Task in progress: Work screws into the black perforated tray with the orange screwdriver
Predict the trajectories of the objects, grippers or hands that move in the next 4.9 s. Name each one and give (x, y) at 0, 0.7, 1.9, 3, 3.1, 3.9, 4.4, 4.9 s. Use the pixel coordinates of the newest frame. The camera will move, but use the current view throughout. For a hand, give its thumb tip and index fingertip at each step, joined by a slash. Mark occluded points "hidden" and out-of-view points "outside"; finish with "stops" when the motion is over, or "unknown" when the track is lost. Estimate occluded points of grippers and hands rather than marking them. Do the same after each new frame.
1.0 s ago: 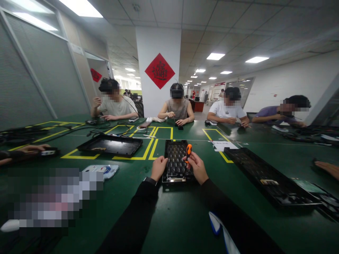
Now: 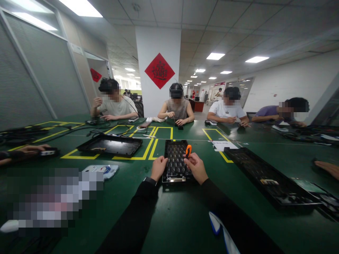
right hand: (186, 160)/(184, 157) (186, 160)/(185, 154) (189, 159)/(189, 151) (189, 157)/(189, 151) (189, 158)/(189, 152) (186, 160)/(185, 154) (189, 158)/(187, 152) (188, 158)/(188, 151)

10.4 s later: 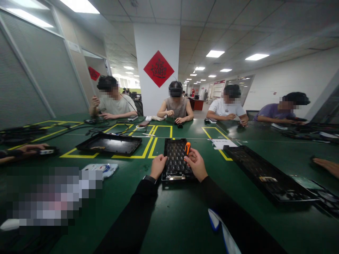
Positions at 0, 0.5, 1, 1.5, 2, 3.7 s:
orange screwdriver: (188, 150) (188, 150) (189, 149) (189, 149) (188, 150) (159, 156)
left hand: (166, 157)/(162, 162) (166, 157)/(162, 162) (166, 157)/(162, 162) (166, 157)/(162, 162) (166, 157)/(162, 162) (158, 162)/(156, 166)
right hand: (186, 158)/(189, 149) (187, 157)/(187, 151) (189, 156)/(188, 149) (186, 158)/(187, 151) (188, 157)/(187, 149) (195, 155)/(196, 157)

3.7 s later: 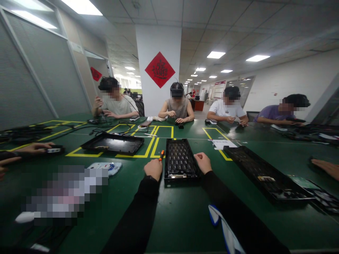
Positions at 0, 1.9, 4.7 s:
black perforated tray: (181, 160) (249, 143) (257, 172)
black perforated tray: (264, 172) (199, 166) (173, 165)
small circuit board: (177, 176) (263, 160) (281, 198)
left hand: (160, 161)/(158, 165) (184, 165)/(186, 157) (160, 161)/(162, 160)
right hand: (195, 155)/(196, 157) (267, 146)/(268, 149) unknown

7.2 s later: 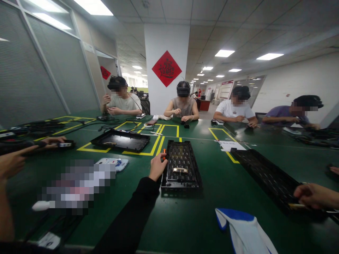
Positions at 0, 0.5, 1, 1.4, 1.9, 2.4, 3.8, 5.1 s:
black perforated tray: (268, 177) (268, 177) (268, 177) (268, 177) (268, 177) (262, 171) (185, 160) (185, 159)
black perforated tray: (181, 165) (181, 166) (181, 166) (181, 165) (181, 166) (180, 165) (267, 176) (267, 176)
small circuit board: (298, 206) (298, 207) (301, 206) (301, 206) hidden hidden (178, 177) (179, 176)
left hand: (166, 160)/(167, 155) (166, 160)/(167, 155) (166, 160)/(167, 155) (166, 160)/(167, 156) (166, 160)/(167, 156) (162, 159)/(164, 156) (171, 155)/(173, 153) (141, 170)/(128, 169)
right hand: (304, 201)/(298, 199) (303, 200)/(300, 198) (293, 191)/(290, 190) (288, 191)/(284, 190) unknown

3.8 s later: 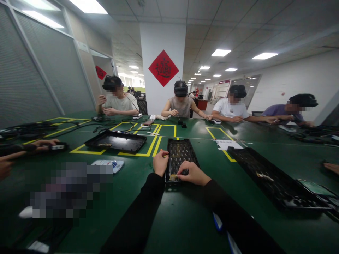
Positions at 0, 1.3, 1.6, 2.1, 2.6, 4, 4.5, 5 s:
left hand: (168, 155)/(169, 153) (136, 171)/(122, 171) (132, 171)/(120, 175) (130, 169)/(116, 172) (170, 148)/(171, 148) (167, 155)/(168, 152) stops

